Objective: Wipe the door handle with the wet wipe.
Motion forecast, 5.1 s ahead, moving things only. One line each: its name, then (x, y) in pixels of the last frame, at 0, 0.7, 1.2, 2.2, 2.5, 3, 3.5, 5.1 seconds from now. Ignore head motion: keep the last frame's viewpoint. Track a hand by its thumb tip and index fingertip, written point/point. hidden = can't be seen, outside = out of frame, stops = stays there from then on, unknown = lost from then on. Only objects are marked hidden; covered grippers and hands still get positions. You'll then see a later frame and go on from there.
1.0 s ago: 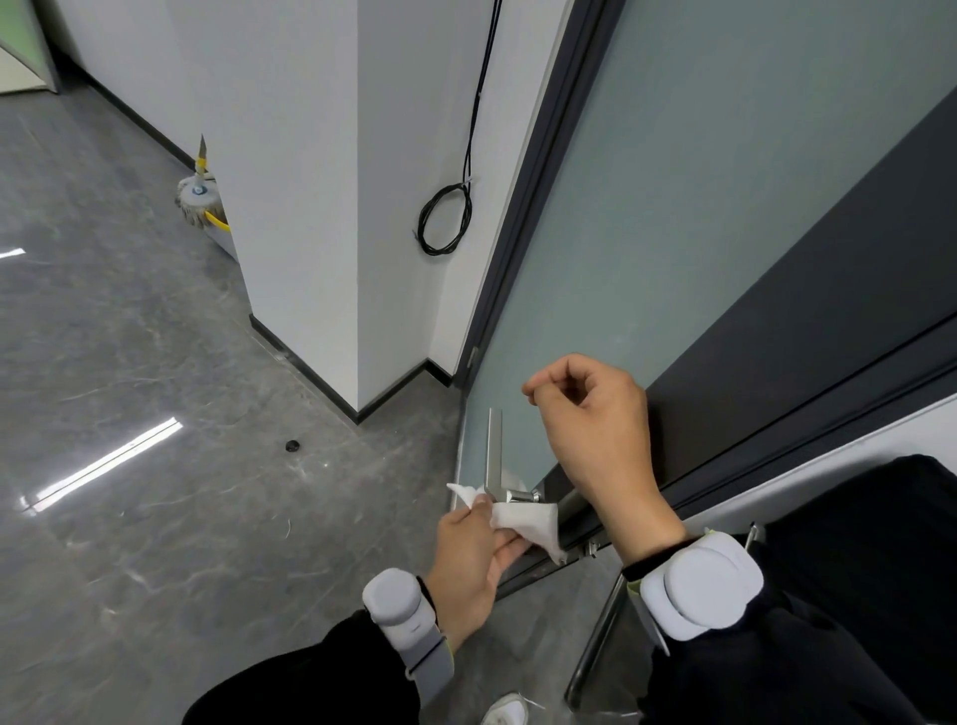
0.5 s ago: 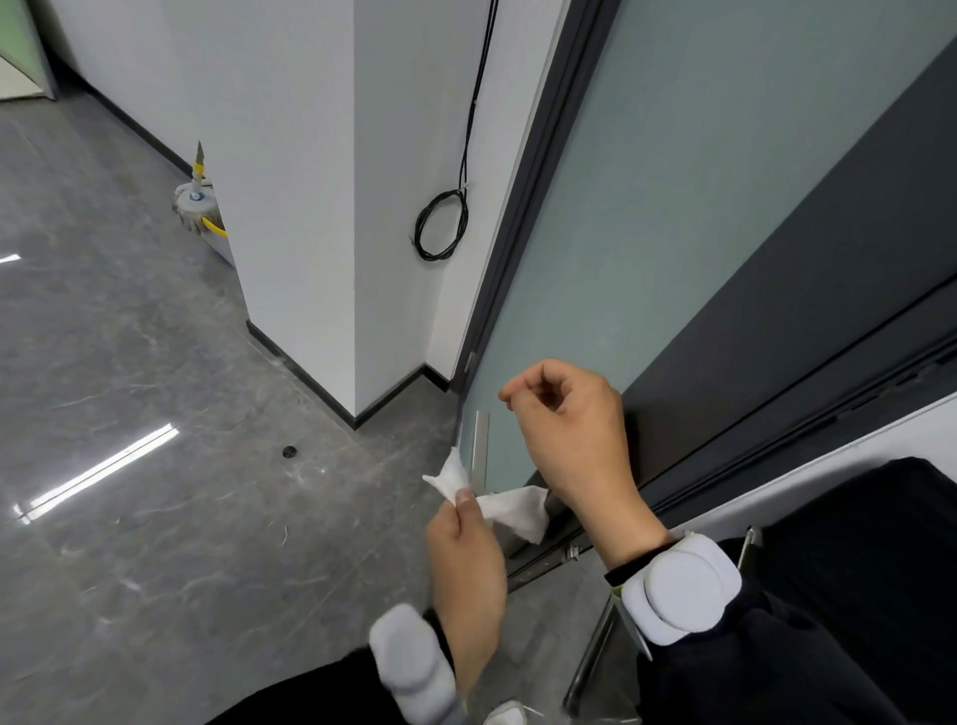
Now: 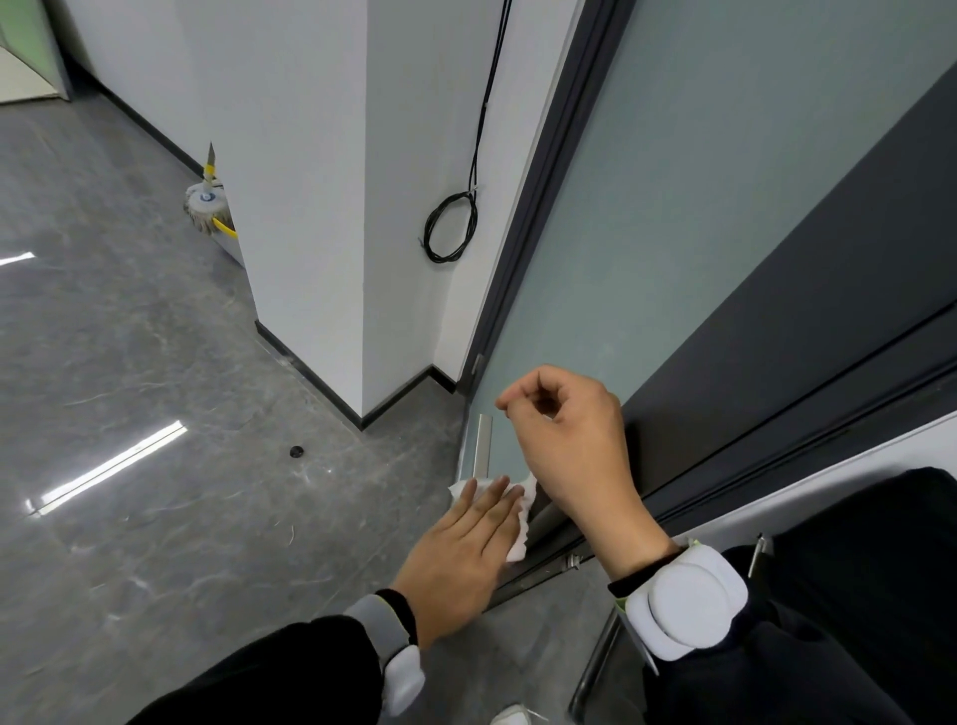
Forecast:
white wet wipe: (501, 505) (500, 431) (518, 469) (526, 490) (479, 475) (496, 432) (482, 419) hidden
dark-framed frosted glass door with metal handle: (677, 277) (677, 277) (677, 277) (677, 277) (677, 277) (677, 277) (657, 275) hidden
left hand: (496, 551)/(515, 505) (490, 441)/(501, 428) (541, 480)/(541, 515) (500, 523)/(539, 493) (458, 504)/(490, 477) (483, 444)/(497, 421) (481, 453)/(465, 456) unknown
right hand: (518, 393)/(504, 405) (529, 397)/(514, 406) (550, 389)/(523, 391) (555, 375)/(526, 387) (548, 379)/(521, 391) (532, 373)/(507, 394) (506, 367)/(484, 387) (428, 584)/(413, 558)

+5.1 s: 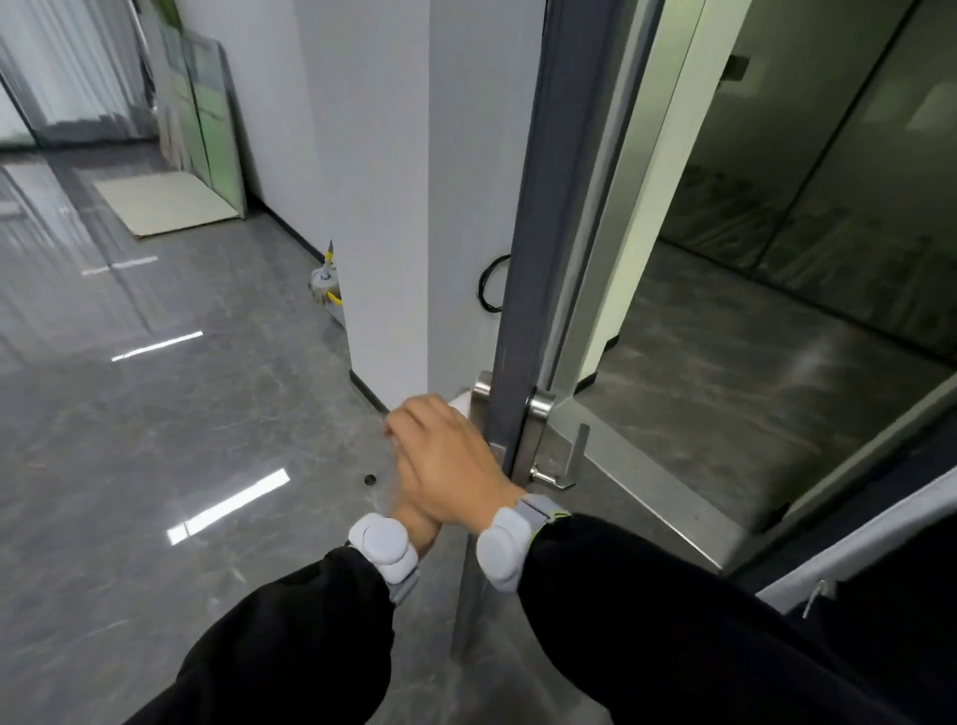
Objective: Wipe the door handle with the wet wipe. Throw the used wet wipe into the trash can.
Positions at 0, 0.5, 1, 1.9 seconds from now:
white wet wipe: hidden (653, 520) outside outside
right hand: (406, 447)/(402, 438) (666, 549)/(657, 497) outside outside

